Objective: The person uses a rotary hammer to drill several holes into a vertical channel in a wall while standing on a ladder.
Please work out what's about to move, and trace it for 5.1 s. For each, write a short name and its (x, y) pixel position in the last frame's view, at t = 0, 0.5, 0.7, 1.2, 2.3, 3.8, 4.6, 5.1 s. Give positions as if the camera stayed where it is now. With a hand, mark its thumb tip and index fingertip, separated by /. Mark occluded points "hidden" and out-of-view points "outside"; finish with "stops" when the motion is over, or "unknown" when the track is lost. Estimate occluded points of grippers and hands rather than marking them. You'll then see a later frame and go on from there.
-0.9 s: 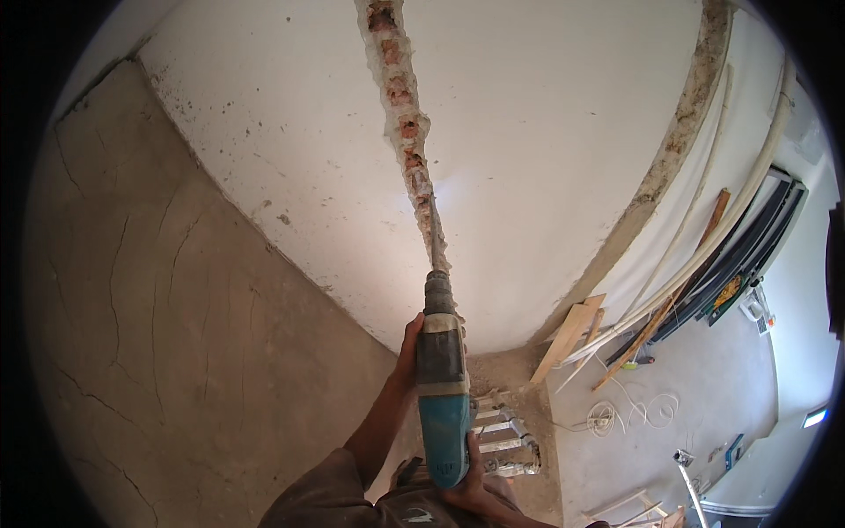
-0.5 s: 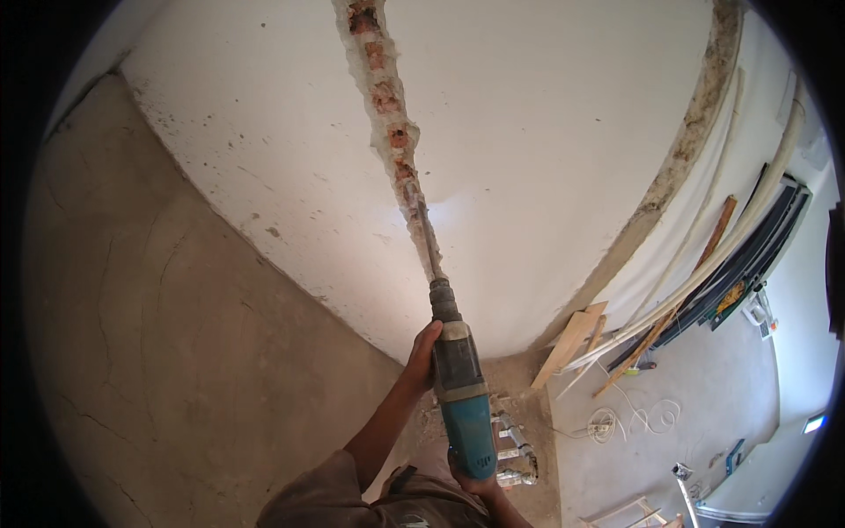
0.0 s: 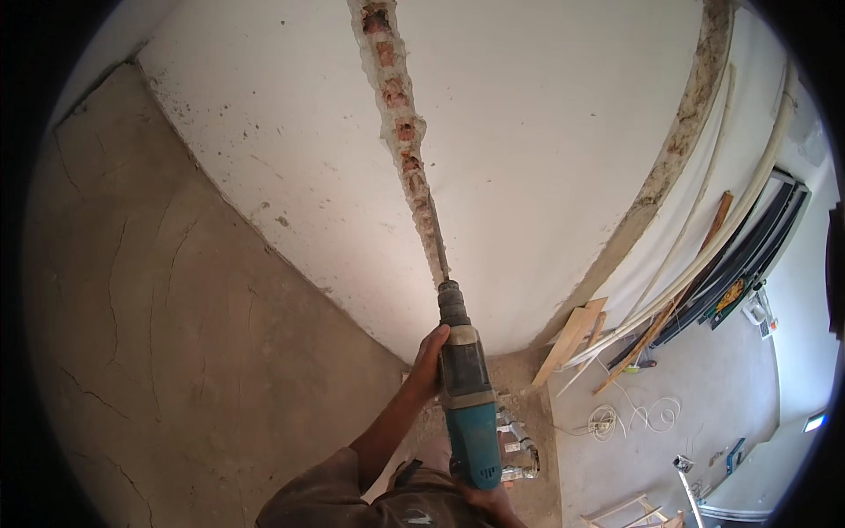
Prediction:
teal and black rotary hammer: (466, 387) (449, 367) (474, 357) (455, 387) (455, 375) (459, 358) (469, 339) (489, 400)
left hand: (444, 326)/(464, 331) (431, 303)/(452, 309) (449, 299)/(464, 301) (432, 321)/(455, 323) (429, 312)/(456, 318) (427, 290)/(453, 297) (436, 277)/(459, 283) (464, 350)/(487, 360)
right hand: (452, 482)/(475, 448) (439, 455)/(455, 425) (465, 445)/(464, 433) (451, 469)/(449, 455) (482, 440)/(447, 440) (449, 455)/(457, 434) (456, 450)/(470, 417) (483, 498)/(517, 452)

